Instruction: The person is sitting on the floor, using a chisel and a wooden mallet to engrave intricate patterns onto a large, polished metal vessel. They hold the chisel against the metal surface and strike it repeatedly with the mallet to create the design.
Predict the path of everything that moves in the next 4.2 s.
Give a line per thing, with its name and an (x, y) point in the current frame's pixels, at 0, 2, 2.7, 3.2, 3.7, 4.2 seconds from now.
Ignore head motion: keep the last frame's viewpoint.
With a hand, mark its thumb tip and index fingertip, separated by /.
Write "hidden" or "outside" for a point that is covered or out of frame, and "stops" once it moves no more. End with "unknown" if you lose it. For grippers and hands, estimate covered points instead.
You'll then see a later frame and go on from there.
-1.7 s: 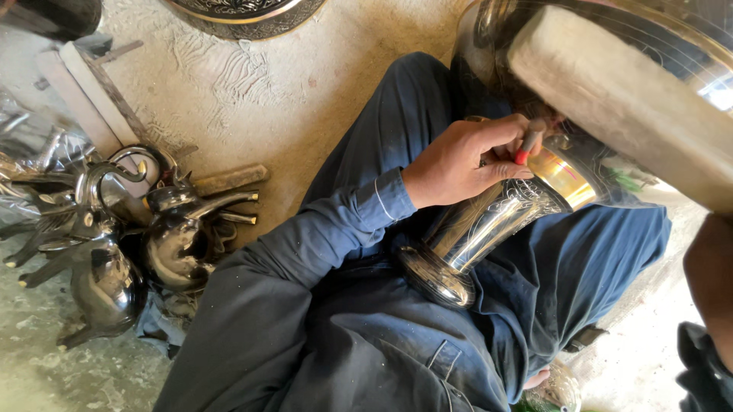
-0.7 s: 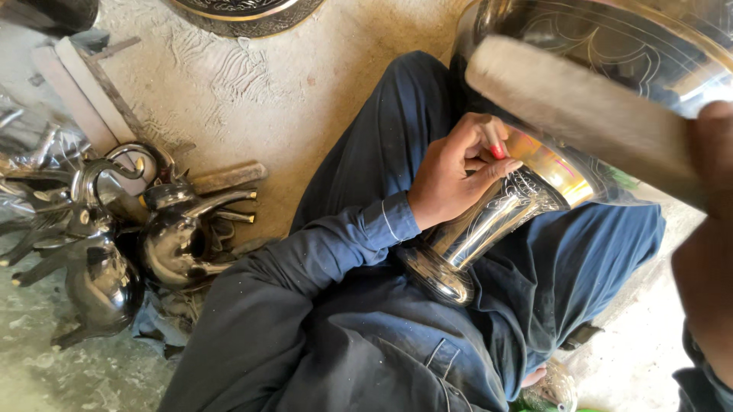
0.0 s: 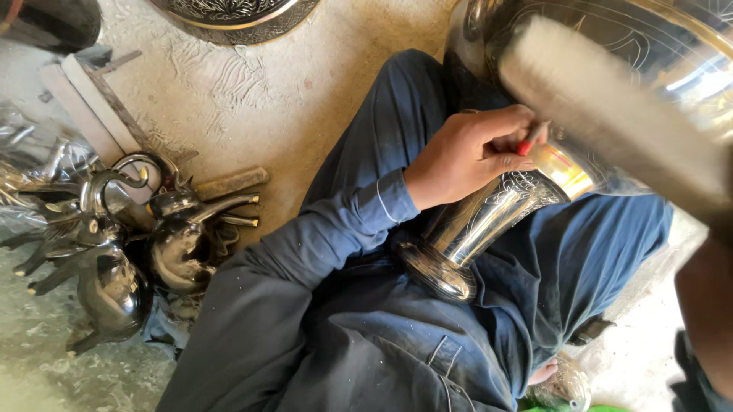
small chisel with red grip: (527, 144) (422, 45) (357, 23) (381, 16) (392, 22) (393, 25)
flat wooden mallet stick: (624, 120) hidden (620, 263) stops
left hand: (534, 165)/(539, 139) (451, 42)/(435, 26) (383, 10)/(379, 11) outside/(400, 2) outside (417, 7)/(413, 10)
right hand: (682, 222)/(698, 216) (725, 218)/outside (592, 363)/(607, 351) (550, 309)/(556, 310) (495, 393)/(469, 383) (503, 403)/(482, 384)

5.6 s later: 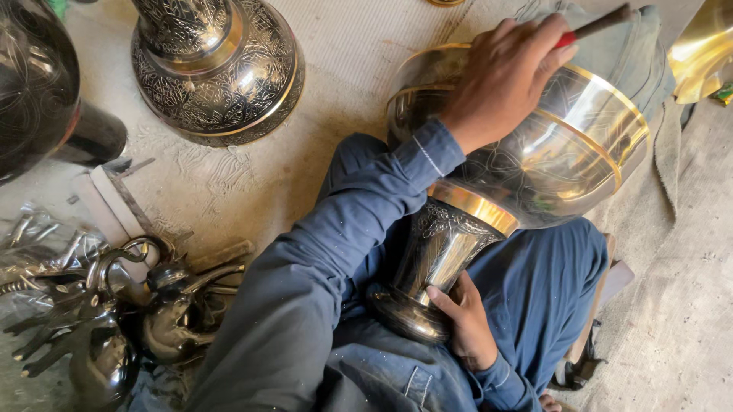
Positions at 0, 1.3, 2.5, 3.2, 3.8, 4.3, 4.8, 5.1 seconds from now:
small chisel with red grip: (569, 38) (435, 198) (464, 201) (466, 206) (464, 213) (463, 215) (463, 218) (438, 202)
flat wooden mallet stick: (591, 303) (623, 179) (552, 178) (547, 178) (547, 191) (563, 187) (532, 202) (555, 206)
left hand: (563, 49)/(555, 38) (451, 211)/(434, 191) (470, 218)/(467, 188) (472, 224)/(473, 189) (469, 228)/(469, 198) (469, 232)/(472, 192) (468, 236)/(468, 202) (452, 214)/(443, 193)
right hand: (431, 288)/(434, 260) (603, 255)/(641, 228) (624, 262)/(608, 217) (613, 271)/(590, 221) (609, 272)/(609, 217) (608, 272)/(610, 228) (600, 286)/(583, 242) (594, 276)/(605, 233)

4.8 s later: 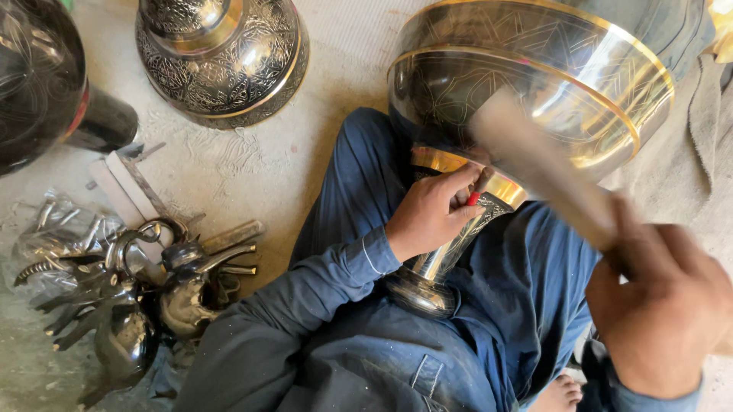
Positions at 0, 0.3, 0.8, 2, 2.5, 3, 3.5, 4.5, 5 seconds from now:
small chisel with red grip: (475, 195) (450, 178) (451, 181) (510, 200) (514, 215) (509, 198) (459, 177) (461, 176) (465, 172)
flat wooden mallet stick: (550, 174) (575, 177) (530, 148) (591, 236) (609, 263) (610, 235) (526, 129) (524, 159) (556, 170)
left hand: (482, 212)/(480, 177) (464, 190)/(454, 168) (466, 192)/(454, 173) (498, 216)/(532, 188) (494, 226)/(524, 210) (496, 214)/(529, 186) (472, 193)/(460, 177) (476, 190)/(457, 182) (478, 185)/(466, 168)
right hand: (623, 261)/(605, 213) (616, 250)/(630, 203) (618, 236)/(604, 181) (616, 301)/(639, 271) (583, 311)/(624, 295) (619, 297)/(658, 266) (632, 202)/(616, 153) (622, 214)/(592, 166) (657, 257)/(642, 208)

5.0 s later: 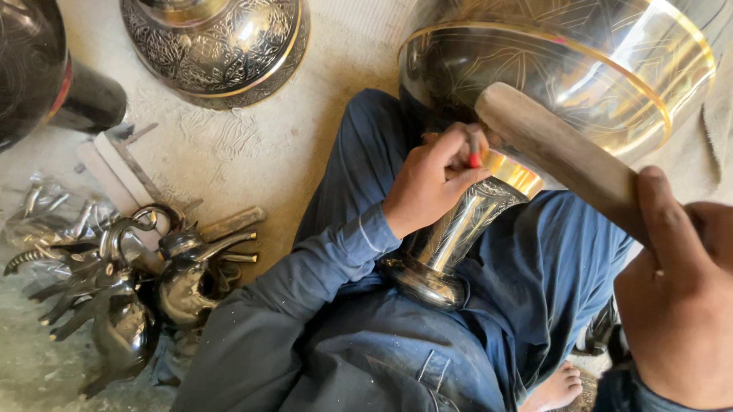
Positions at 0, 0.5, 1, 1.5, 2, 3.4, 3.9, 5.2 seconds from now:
small chisel with red grip: (474, 158) (507, 181) (503, 174) (475, 168) (477, 171) (516, 186) (513, 189) (490, 166)
flat wooden mallet stick: (570, 158) (605, 197) (604, 175) (567, 126) (548, 159) (629, 214) (601, 218) (601, 140)
left hand: (487, 172)/(476, 154) (502, 193)/(530, 155) (499, 191)/(520, 149) (485, 187)/(481, 150) (485, 188)/(480, 157) (508, 201)/(530, 175) (503, 205)/(528, 179) (492, 186)/(500, 143)
right hand: (671, 249)/(660, 199) (608, 264)/(650, 225) (656, 256)/(668, 210) (651, 215)/(641, 166) (649, 215)/(632, 165) (634, 287)/(655, 247) (608, 281)/(638, 249) (666, 228)/(668, 178)

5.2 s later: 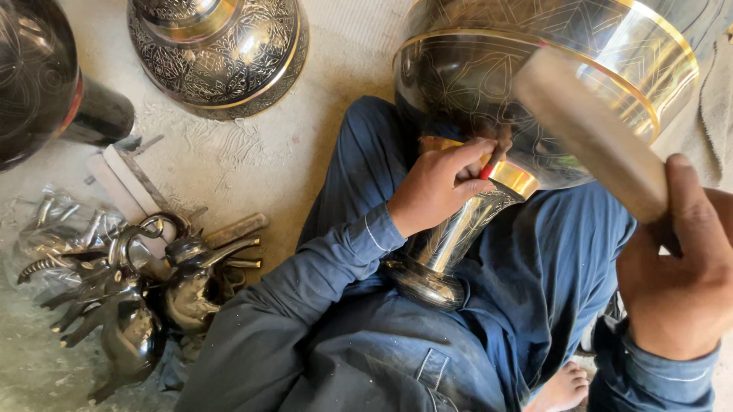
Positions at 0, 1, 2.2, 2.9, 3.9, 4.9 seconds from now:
small chisel with red grip: (488, 168) (485, 181) (509, 201) (479, 175) (503, 190) (417, 181)
flat wooden mallet stick: (596, 140) (640, 186) (592, 219) (576, 158) (639, 185) (699, 226)
left hand: (491, 189)/(497, 145) (492, 197)/(493, 160) (505, 211)/(535, 179) (482, 192)/(485, 150) (499, 205)/(519, 168) (421, 192)/(416, 200)
right hand: (663, 226)/(663, 176) (649, 262)/(669, 221) (620, 282)/(640, 259) (638, 226)/(640, 177) (641, 259)/(655, 218) (642, 249)/(659, 262)

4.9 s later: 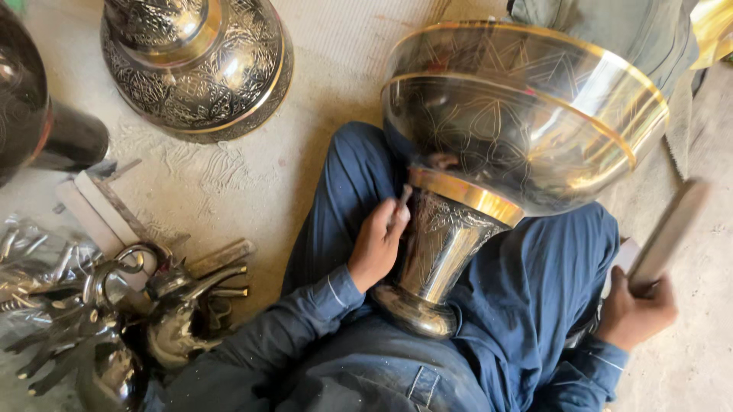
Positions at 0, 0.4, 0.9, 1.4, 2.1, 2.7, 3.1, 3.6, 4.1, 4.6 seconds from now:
small chisel with red grip: (403, 199) (402, 217) (409, 209) (421, 221) (444, 188) (496, 200) (506, 204) (515, 213) (510, 223) (508, 228)
flat wooden mallet stick: (667, 238) hidden hidden hidden hidden (651, 269) (647, 259) (596, 249) (570, 249) (595, 268)
left hand: (408, 211)/(403, 217) (406, 226)/(403, 225) (414, 214)/(415, 223) (429, 227)/(440, 234) (452, 207)/(455, 184) (488, 221)/(526, 184) (492, 223)/(536, 193) (492, 225)/(534, 210) (487, 232)/(527, 226) (482, 234)/(522, 235)
right hand: (616, 260)/(632, 273) (653, 210)/(675, 194) (680, 116)/(660, 106) (667, 94)/(684, 66) (574, 255)/(582, 254) (610, 290)/(619, 291) (593, 309)/(593, 299) (551, 305)/(562, 285) (539, 308)/(552, 291) (527, 309)/(540, 297)

